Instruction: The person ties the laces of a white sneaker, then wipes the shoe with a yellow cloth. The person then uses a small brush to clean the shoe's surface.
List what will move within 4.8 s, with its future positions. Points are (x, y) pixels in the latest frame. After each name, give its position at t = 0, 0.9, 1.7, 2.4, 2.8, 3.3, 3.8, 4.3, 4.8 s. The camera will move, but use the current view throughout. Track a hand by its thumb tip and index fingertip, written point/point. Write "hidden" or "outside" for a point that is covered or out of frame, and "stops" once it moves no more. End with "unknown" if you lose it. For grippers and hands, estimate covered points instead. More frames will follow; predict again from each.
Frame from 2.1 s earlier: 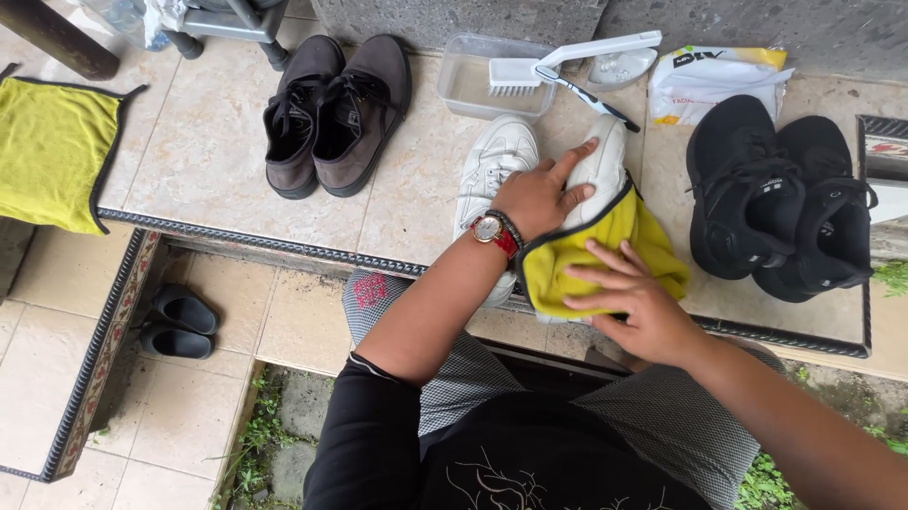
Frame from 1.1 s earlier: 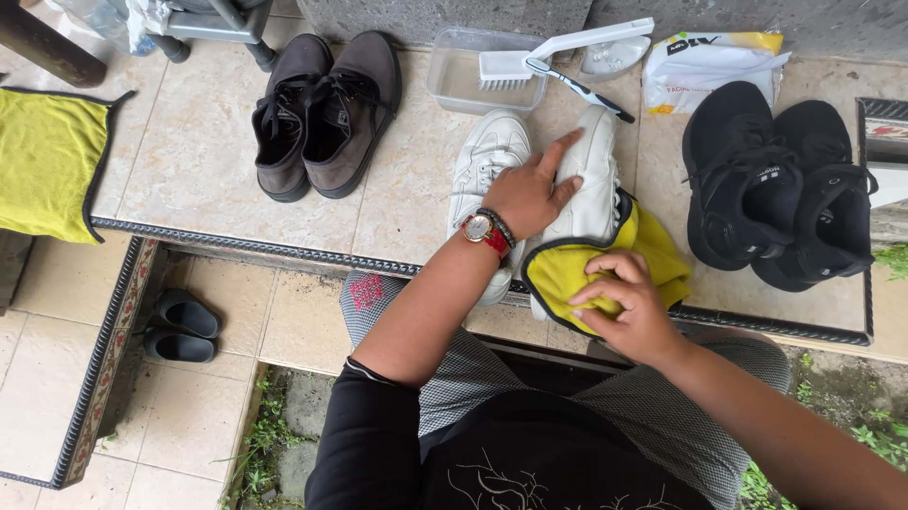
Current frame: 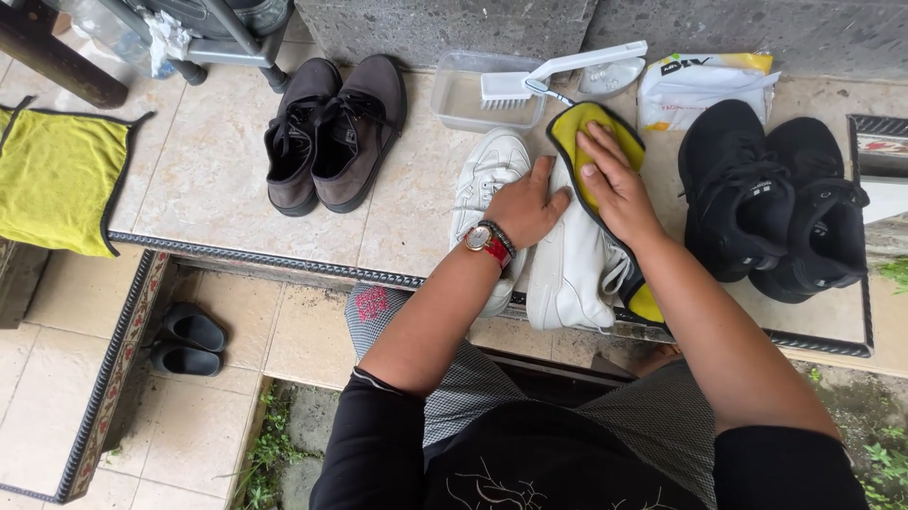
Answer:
yellow and grey cloth: (607, 177) (623, 211) (621, 187) (616, 219) (610, 216) (610, 218) (611, 305) (628, 323) (653, 314)
white sneaker: (572, 255) (569, 239) (567, 237) (566, 220) (562, 209) (562, 215) (569, 207) (584, 220) (604, 214)
left hand: (563, 192)/(549, 171) (568, 170)/(562, 162) (549, 161)/(557, 158) (527, 152)/(541, 151) (520, 149)/(530, 146) (527, 152)/(533, 152) (531, 141)/(536, 138) (550, 162)/(536, 149) (565, 186)/(570, 165)
right hand: (583, 167)/(576, 132) (623, 147)/(620, 130) (601, 163)/(623, 128) (611, 224)/(611, 209) (601, 238)/(599, 215) (606, 252)/(595, 225) (594, 287)/(614, 265) (616, 274)/(628, 260) (646, 251)/(646, 226)

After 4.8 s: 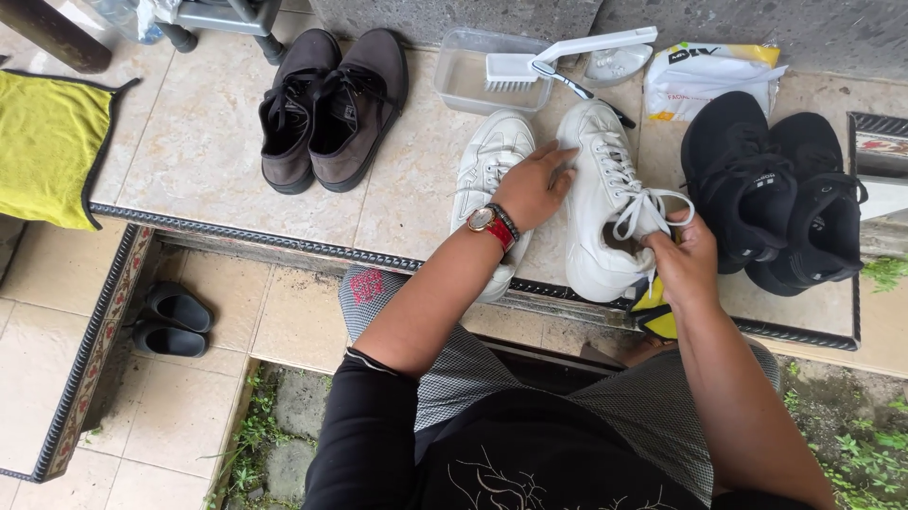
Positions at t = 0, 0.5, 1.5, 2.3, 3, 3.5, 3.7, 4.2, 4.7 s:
yellow and grey cloth: (653, 305) (649, 273) (798, 196) (264, 117) (426, 175) (418, 183) (415, 202) (429, 172) (432, 170)
white sneaker: (607, 203) (593, 197) (587, 194) (584, 182) (602, 196) stops
white sneaker: (488, 177) (488, 177) (488, 177) (488, 177) (488, 177) (493, 200) (492, 203) (497, 198) (500, 209)
left hand: (570, 172)/(575, 151) (591, 195)/(584, 155) (583, 215)/(584, 160) (204, 114)/(231, 82) (495, 188)/(481, 185) (483, 181)/(474, 179) (481, 197)/(466, 220) (503, 181)/(500, 167) (510, 188)/(496, 179)
right hand: (649, 240)/(650, 215) (652, 216)/(661, 216) (874, 214)/(881, 188) (562, 284)/(556, 254) (538, 254)/(547, 216) (501, 227)/(533, 179) (521, 241)/(538, 180) (526, 247)/(537, 182) (536, 250)/(540, 185)

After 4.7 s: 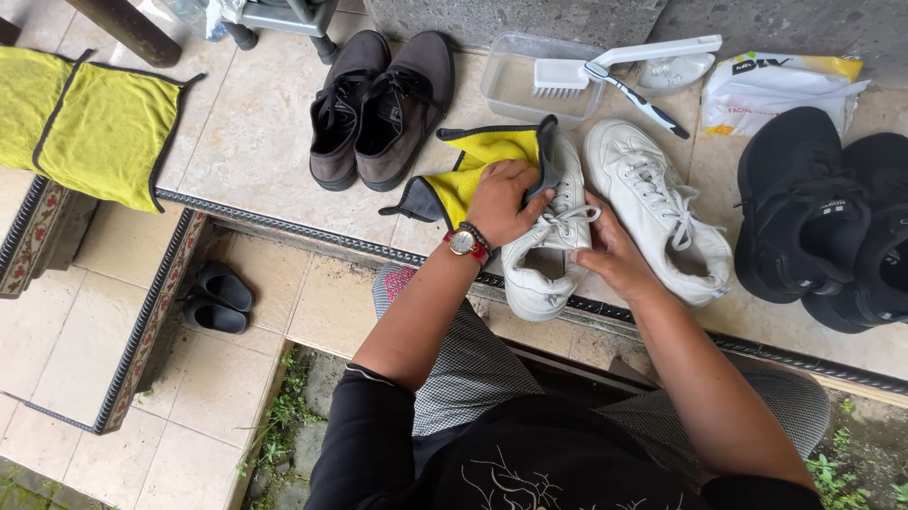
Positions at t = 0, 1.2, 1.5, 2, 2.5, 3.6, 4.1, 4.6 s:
yellow and grey cloth: (472, 173) (458, 188) (463, 203) (477, 218) (480, 183) (472, 169) (470, 168) (473, 161)
left hand: (551, 196)/(538, 185) (522, 169)/(521, 153) (513, 190)/(518, 177) (521, 202)/(523, 191) (546, 188)/(547, 168) (559, 152)/(555, 123) (555, 155)/(550, 133) (574, 160)/(562, 147)
right hand: (574, 260)/(583, 193) (569, 257)/(577, 196) (568, 252)/(580, 197) (570, 257)/(570, 208) (571, 260)/(568, 214) (570, 265)/(567, 221) (572, 269)/(563, 225) (573, 267)/(564, 229)

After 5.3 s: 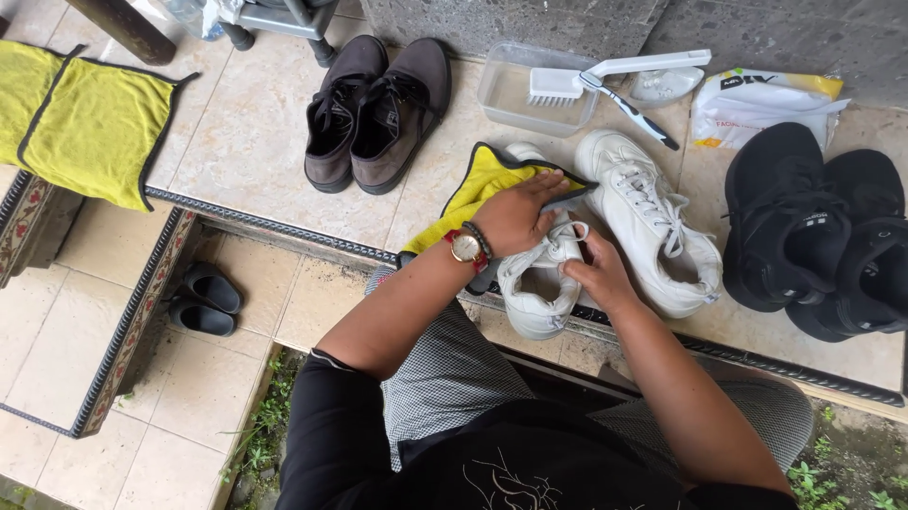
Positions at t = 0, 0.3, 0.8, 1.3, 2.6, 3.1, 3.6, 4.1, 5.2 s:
yellow and grey cloth: (485, 191) (482, 195) (587, 147) (782, 239) (583, 216) (578, 215) (563, 177) (566, 173) (564, 184)
white sneaker: (539, 248) (538, 250) (526, 307) (519, 242) (524, 238) stops
left hand: (554, 211)/(566, 183) (554, 211)/(554, 198) (546, 119)/(541, 176) (563, 282)/(548, 201) (520, 255)/(541, 213) (519, 256)/(541, 216) stops
right hand: (560, 272)/(559, 243) (558, 269)/(557, 243) (603, 241)/(663, 137) (872, 238)/(871, 221) (569, 228)/(540, 205) (548, 226)/(534, 211) (547, 182)/(541, 165) (559, 173)/(540, 161) (558, 186)/(543, 172)

